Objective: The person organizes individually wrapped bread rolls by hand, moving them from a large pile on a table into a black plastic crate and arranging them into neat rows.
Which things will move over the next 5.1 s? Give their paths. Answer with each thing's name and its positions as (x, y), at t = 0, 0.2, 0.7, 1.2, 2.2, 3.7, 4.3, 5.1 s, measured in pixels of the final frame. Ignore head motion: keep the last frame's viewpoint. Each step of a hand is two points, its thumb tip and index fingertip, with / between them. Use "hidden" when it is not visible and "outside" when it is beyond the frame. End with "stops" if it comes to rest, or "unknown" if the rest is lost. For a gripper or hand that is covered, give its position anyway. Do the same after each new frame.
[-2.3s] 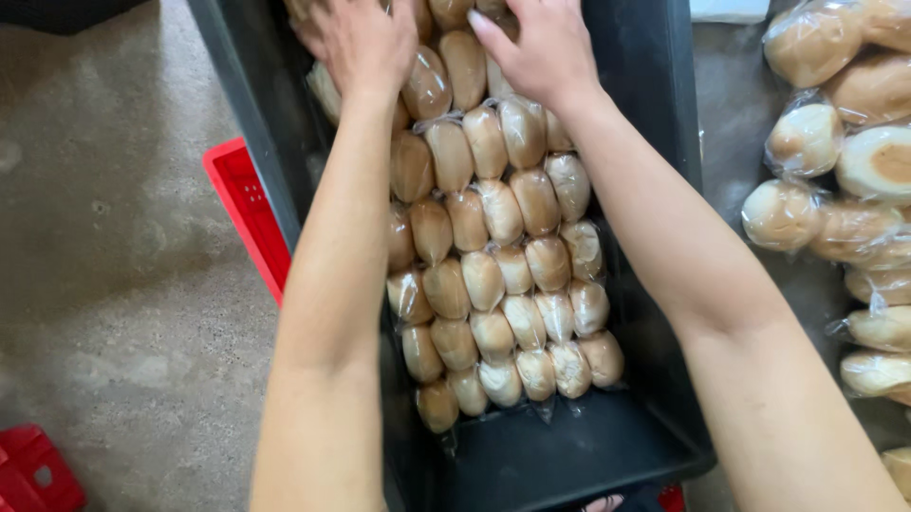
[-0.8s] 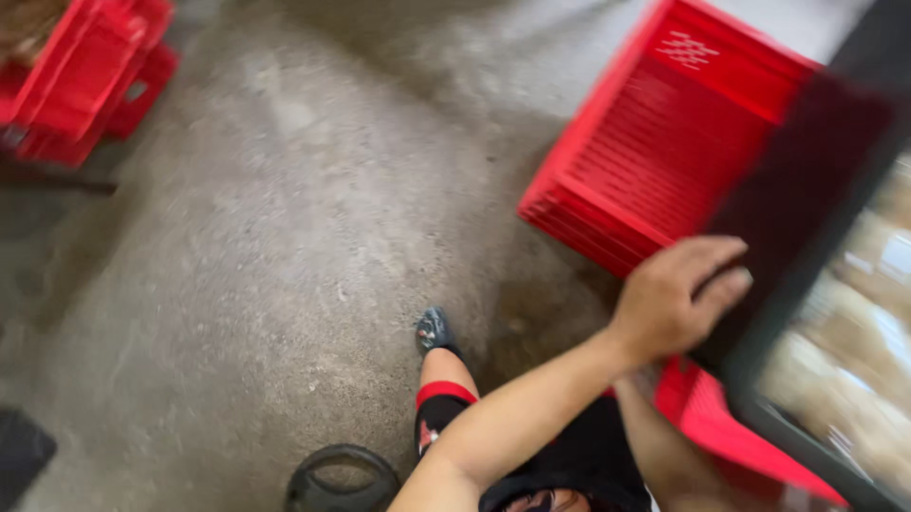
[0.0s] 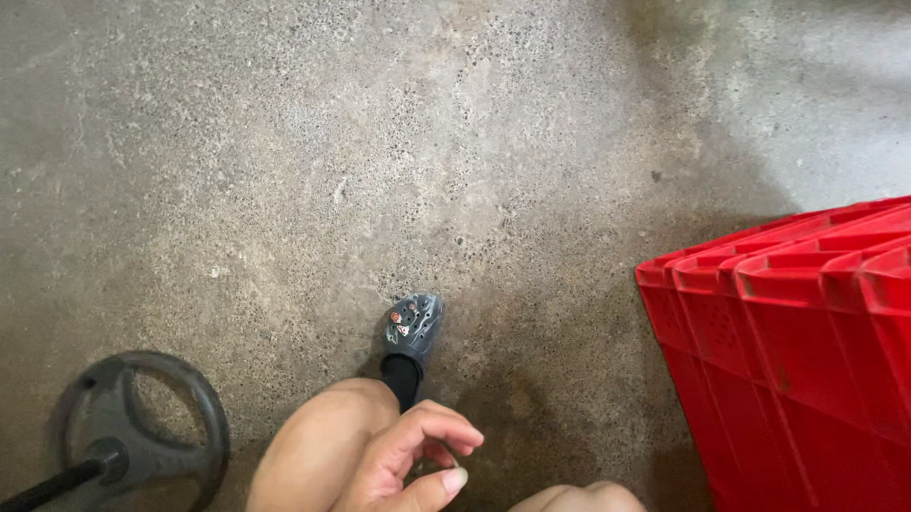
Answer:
wrapped bread roll: hidden hidden (670, 468) (758, 493) outside outside hidden hidden
left hand: (455, 480)/(469, 443) (445, 465)/(453, 438) (474, 465)/(486, 433) (591, 398)/(604, 378) unknown
right hand: (659, 439)/(680, 452) (664, 434)/(686, 451) (679, 449)/(705, 473) (739, 477)/(786, 492) outside unknown

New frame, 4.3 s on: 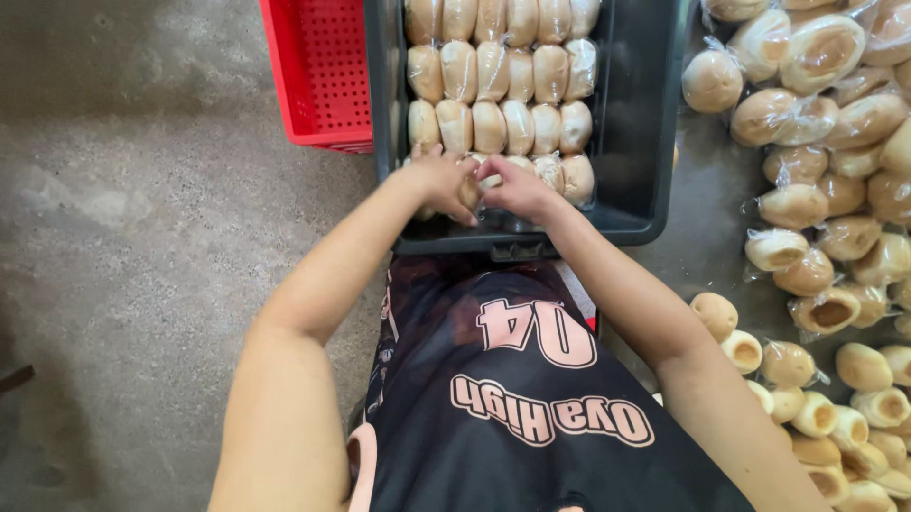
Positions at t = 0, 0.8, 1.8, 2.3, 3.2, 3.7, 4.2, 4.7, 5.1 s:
wrapped bread roll: hidden hidden (407, 200) (416, 195) (393, 169) stops
wrapped bread roll: (467, 192) (478, 170) (455, 184) (461, 180) hidden hidden (453, 185) stops
wrapped bread roll: hidden hidden (696, 153) (646, 150) (483, 178) (516, 167) (517, 196) stops
wrapped bread roll: (793, 206) (793, 206) (793, 206) (793, 206) (793, 206) (793, 206) (728, 221) (687, 213) (689, 257)
wrapped bread roll: (776, 249) (776, 249) (776, 249) (776, 249) (776, 249) (776, 249) (776, 249) (725, 253) (727, 264)
left hand: (465, 226)/(475, 168) (461, 204)/(479, 164) (455, 206)/(464, 157) (462, 201)/(463, 153) (486, 193)/(507, 162) (531, 175)/(531, 141) (683, 337)/(699, 327) (681, 238)/(682, 192) (659, 278)/(694, 250)
right hand: (484, 201)/(481, 179) (444, 84)/(458, 45) (687, 168)/(713, 154) (653, 152)/(670, 112) (620, 199)/(626, 185) (742, 261)/(759, 257) (731, 217)/(752, 204) (706, 259)/(750, 244) (701, 271)/(743, 253)

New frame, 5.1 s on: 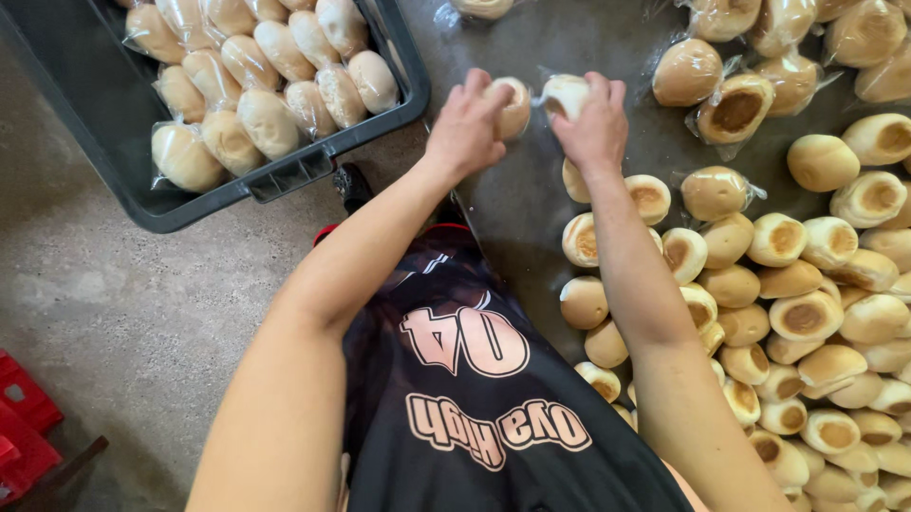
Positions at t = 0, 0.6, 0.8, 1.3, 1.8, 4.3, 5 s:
wrapped bread roll: (508, 107) (492, 92) (474, 104) (474, 102) (275, 47) (320, 134) (320, 134)
wrapped bread roll: (567, 97) (529, 122) (522, 124) (511, 131) (321, 60) (351, 118) (351, 118)
wrapped bread roll: (688, 73) (688, 73) (688, 73) (654, 87) (664, 55) (379, 101) (379, 101)
left hand: (493, 146)/(508, 97) (523, 164)/(521, 105) (519, 166)/(523, 100) (507, 174)/(506, 113) (332, 98)/(289, 27) (174, 103)/(129, 75) unknown
right hand: (552, 118)/(587, 75) (526, 134)/(545, 114) (541, 134)/(551, 116) (627, 110)/(676, 62) (687, 55)/(693, 15) outside (475, 52)/(503, 5)

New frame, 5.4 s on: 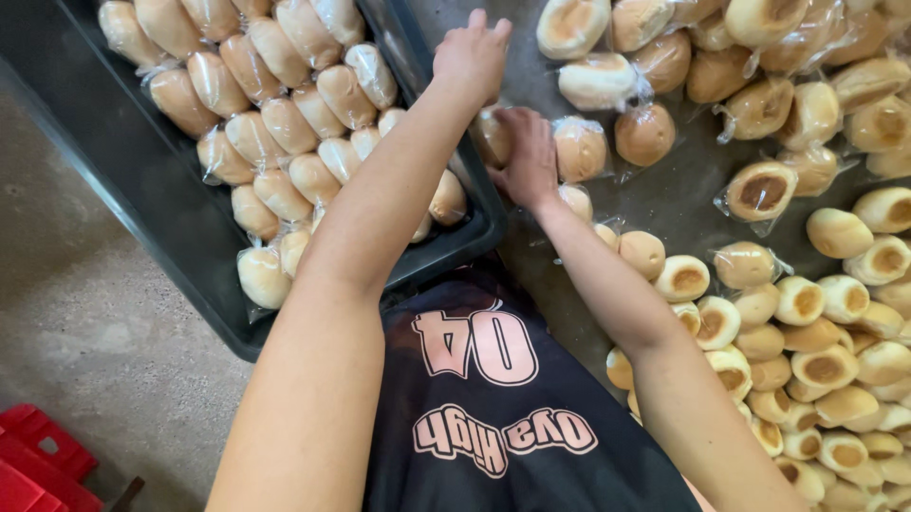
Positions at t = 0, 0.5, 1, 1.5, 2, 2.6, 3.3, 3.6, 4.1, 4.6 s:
wrapped bread roll: hidden (467, 38) (478, 28) (227, 130) (224, 227) (209, 222) (188, 216) (196, 221) (184, 228) (184, 228)
wrapped bread roll: (491, 135) (516, 61) (532, 36) (257, 158) (245, 204) hidden hidden hidden hidden (222, 201)
wrapped bread roll: (572, 24) (572, 24) outside (321, 103) (271, 188) (264, 189) (286, 185) (292, 187) (290, 183) hidden
wrapped bread roll: hidden hidden hidden hidden (369, 86) (369, 86) (427, 20) (421, 39) (277, 164) (284, 182)
left hand: (489, 68)/(499, 32) (512, 109)/(510, 39) (537, 78)/(513, 20) (253, 164)/(200, 122) (221, 251)/(213, 170) (274, 246)/(228, 154) (291, 228)/(260, 164) (295, 227)/(264, 166) (287, 229)/(256, 163) (316, 202)/(282, 144)
right hand: (495, 159)/(494, 113) (534, 88)/(535, 74) (550, 4)/outside (329, 117)/(335, 65) (273, 202)/(269, 148) (259, 215)/(268, 171) (434, 42)/(458, 16) (443, 20)/outside (295, 161)/(299, 110) (407, 116)/(406, 106)

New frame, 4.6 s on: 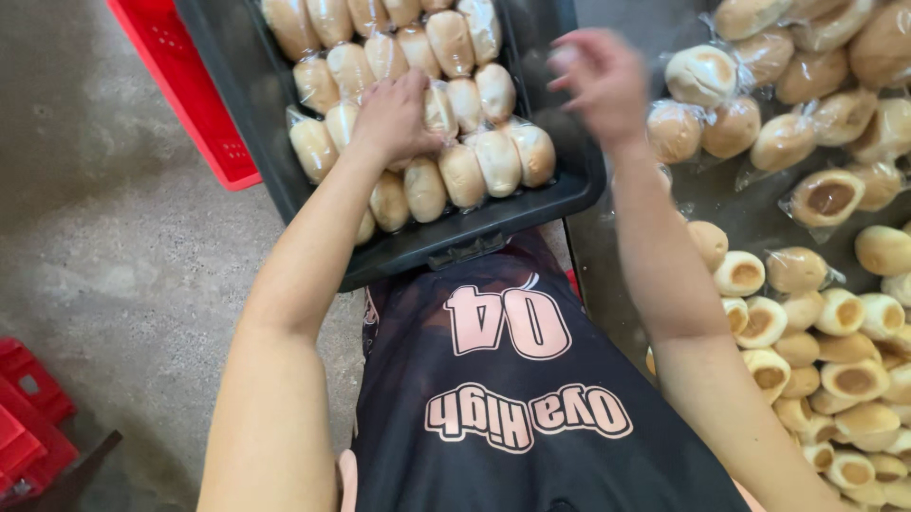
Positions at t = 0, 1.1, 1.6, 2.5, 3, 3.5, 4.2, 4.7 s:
wrapped bread roll: (437, 110) (443, 130) hidden hidden hidden (420, 108) stops
pale wrapped bread roll: (700, 75) (498, 71) (473, 107) (472, 104) (460, 106) stops
wrapped bread roll: (673, 131) (673, 131) (641, 134) (500, 89) stops
wrapped bread roll: (647, 186) (647, 186) (647, 186) (647, 186) (626, 191) (650, 123) (650, 113) (651, 108)
wrapped bread roll: (664, 233) (664, 233) (664, 233) (664, 233) (654, 235) (644, 238) (646, 162) (660, 151)
left hand: (445, 141)/(426, 78) (453, 141)/(461, 55) (484, 132)/(471, 73) (483, 146)/(471, 64) unknown
right hand: (568, 65)/(568, 57) (503, 109)/(524, 69) (645, 141)/(667, 104) (506, 129)/(521, 93) (615, 215)/(638, 167) (637, 259)/(660, 213) (661, 166)/(650, 171) (703, 141)/(756, 113)

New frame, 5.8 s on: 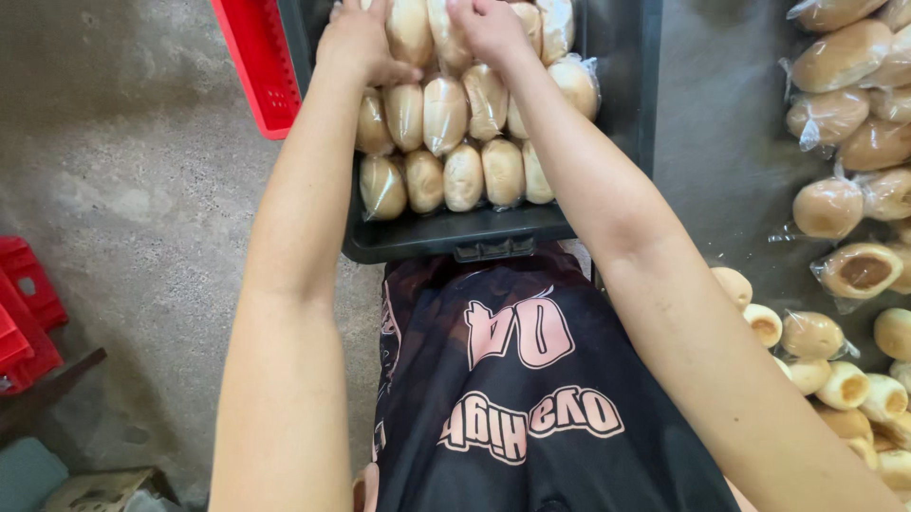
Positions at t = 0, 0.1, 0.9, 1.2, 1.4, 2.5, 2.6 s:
wrapped bread roll: (450, 28) (452, 33) (453, 50) (454, 58) (455, 68) (478, 52) (479, 56)
wrapped bread roll: hidden (706, 66) (706, 66) (706, 66) (706, 66) (702, 132) (804, 88)
right hand: outside/(456, 13) (450, 1)/(456, 29) (452, 49)/(464, 42) unknown

